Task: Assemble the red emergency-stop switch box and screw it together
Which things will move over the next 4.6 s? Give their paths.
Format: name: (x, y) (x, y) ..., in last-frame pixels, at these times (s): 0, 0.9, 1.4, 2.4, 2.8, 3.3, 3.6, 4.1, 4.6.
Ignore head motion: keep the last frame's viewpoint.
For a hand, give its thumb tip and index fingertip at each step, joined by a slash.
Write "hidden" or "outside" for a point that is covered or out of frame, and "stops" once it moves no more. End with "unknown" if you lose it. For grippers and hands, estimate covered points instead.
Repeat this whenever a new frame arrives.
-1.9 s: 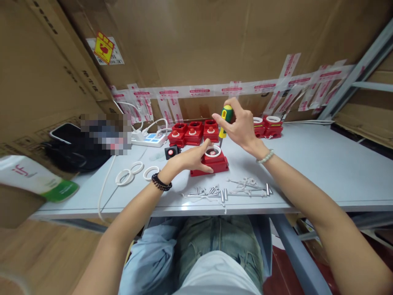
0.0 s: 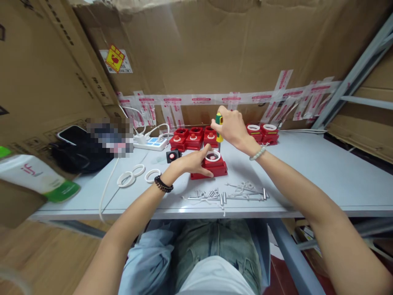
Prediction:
green and yellow screwdriver: (219, 131) (217, 163) (218, 164) (248, 136) (244, 140) stops
right hand: (214, 120)/(216, 119) (211, 152)/(218, 154) (211, 154)/(217, 155) (250, 118)/(255, 123) (244, 129)/(247, 130) (243, 132)/(245, 131) (242, 133)/(245, 133) (241, 135)/(244, 136) (243, 130)/(245, 130)

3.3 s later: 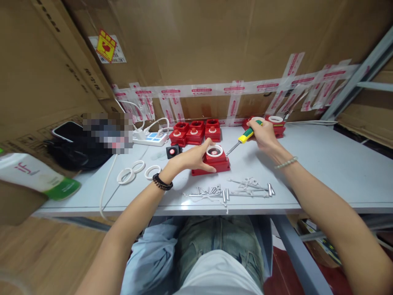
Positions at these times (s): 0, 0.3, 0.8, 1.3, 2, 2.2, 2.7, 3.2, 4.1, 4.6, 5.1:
green and yellow screwdriver: (247, 134) (247, 134) (247, 136) (247, 134) (229, 130) (229, 129) (233, 129) (230, 133) stops
right hand: (247, 124)/(250, 124) (247, 125)/(250, 125) (245, 128)/(249, 128) (248, 122)/(250, 121) (221, 123)/(218, 114) (223, 121)/(220, 113) (231, 124)/(222, 110) (225, 124)/(217, 114) (222, 127)/(224, 114) (228, 122)/(224, 113) (226, 129)/(218, 116)

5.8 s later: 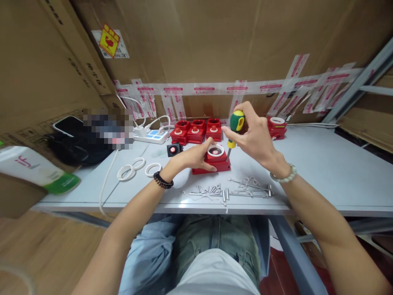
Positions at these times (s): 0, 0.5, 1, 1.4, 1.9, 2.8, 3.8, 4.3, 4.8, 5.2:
green and yellow screwdriver: (235, 130) (234, 130) (232, 128) (232, 123) (238, 137) (215, 155) (232, 140) (233, 128) (229, 127) (223, 128)
red switch box with white ring: (212, 162) (212, 161) (212, 160) (213, 154) (213, 154) (208, 156) (217, 155) stops
left hand: (216, 171)/(217, 147) (218, 170)/(217, 147) (201, 171)/(199, 155) (213, 168)/(198, 153) (216, 167)/(202, 152) (214, 166)/(203, 153) (218, 168)/(205, 153) stops
right hand: (226, 127)/(228, 114) (228, 127)/(230, 116) (228, 127)/(229, 116) (228, 119)/(229, 111) (229, 127)/(241, 122) (208, 151)/(216, 144) (227, 129)/(238, 128) (231, 118)/(242, 117) (226, 118)/(236, 116) (220, 120)/(229, 117)

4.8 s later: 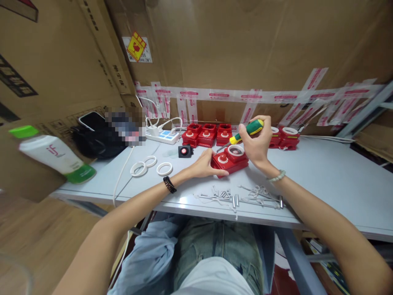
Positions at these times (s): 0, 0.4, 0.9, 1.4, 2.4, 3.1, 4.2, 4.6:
green and yellow screwdriver: (244, 134) (238, 135) (235, 132) (228, 127) (221, 128) stops
left hand: (229, 174)/(216, 159) (228, 173)/(215, 159) (229, 173)/(215, 159) (228, 173)/(216, 159) (228, 173)/(219, 158) (220, 134)/(210, 131) (224, 140)/(215, 137) (224, 141)/(218, 133)
right hand: (241, 125)/(251, 124) (235, 127)/(245, 124) (230, 125)/(238, 121) (222, 121)/(225, 114) (215, 122)/(218, 111) (214, 121)/(212, 115) (212, 120)/(219, 118) (210, 122)/(216, 118)

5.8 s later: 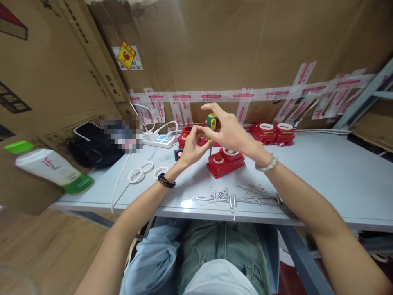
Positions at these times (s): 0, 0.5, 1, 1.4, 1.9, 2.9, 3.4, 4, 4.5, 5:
green and yellow screwdriver: (212, 129) (213, 129) (215, 132) (210, 132) (209, 133) (219, 154) (227, 147) (244, 141) (243, 163) (240, 172)
left hand: (217, 142)/(206, 134) (218, 141)/(214, 136) (223, 170)/(223, 151) (222, 170)/(223, 156) (221, 170)/(221, 156) (217, 169)/(218, 161) (220, 170)/(221, 159) (219, 177)/(220, 161) stops
right hand: (204, 128)/(201, 113) (205, 126)/(203, 117) (206, 122)/(211, 120) (202, 126)/(206, 120) (206, 136)/(202, 124) (210, 160)/(216, 146) (219, 151)/(227, 134) (237, 142)/(247, 129) (237, 169)/(247, 154) (234, 179)/(242, 167)

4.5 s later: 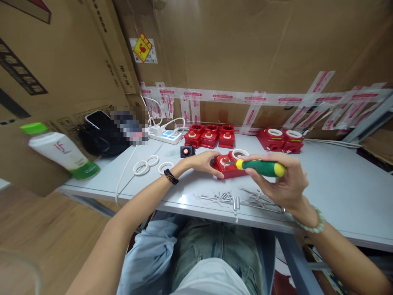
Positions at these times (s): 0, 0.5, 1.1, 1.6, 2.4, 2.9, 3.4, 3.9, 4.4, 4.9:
green and yellow screwdriver: (254, 167) (250, 175) (251, 171) (248, 150) (229, 137) (232, 136) stops
left hand: (224, 178)/(224, 160) (224, 178)/(224, 160) (224, 179)/(224, 163) (224, 179)/(224, 163) (224, 179)/(225, 165) (234, 152)/(226, 142) (232, 151)/(225, 145) (232, 153)/(226, 150) (233, 154)/(231, 153) (230, 148)/(230, 150)
right hand: (246, 172)/(260, 158) (242, 181)/(254, 170) (243, 175)/(256, 160) (239, 154)/(248, 139) (219, 134)/(223, 122) (224, 133)/(225, 121) (225, 132)/(225, 123) (227, 138)/(225, 120) (231, 139)/(228, 122) (229, 140)/(228, 120)

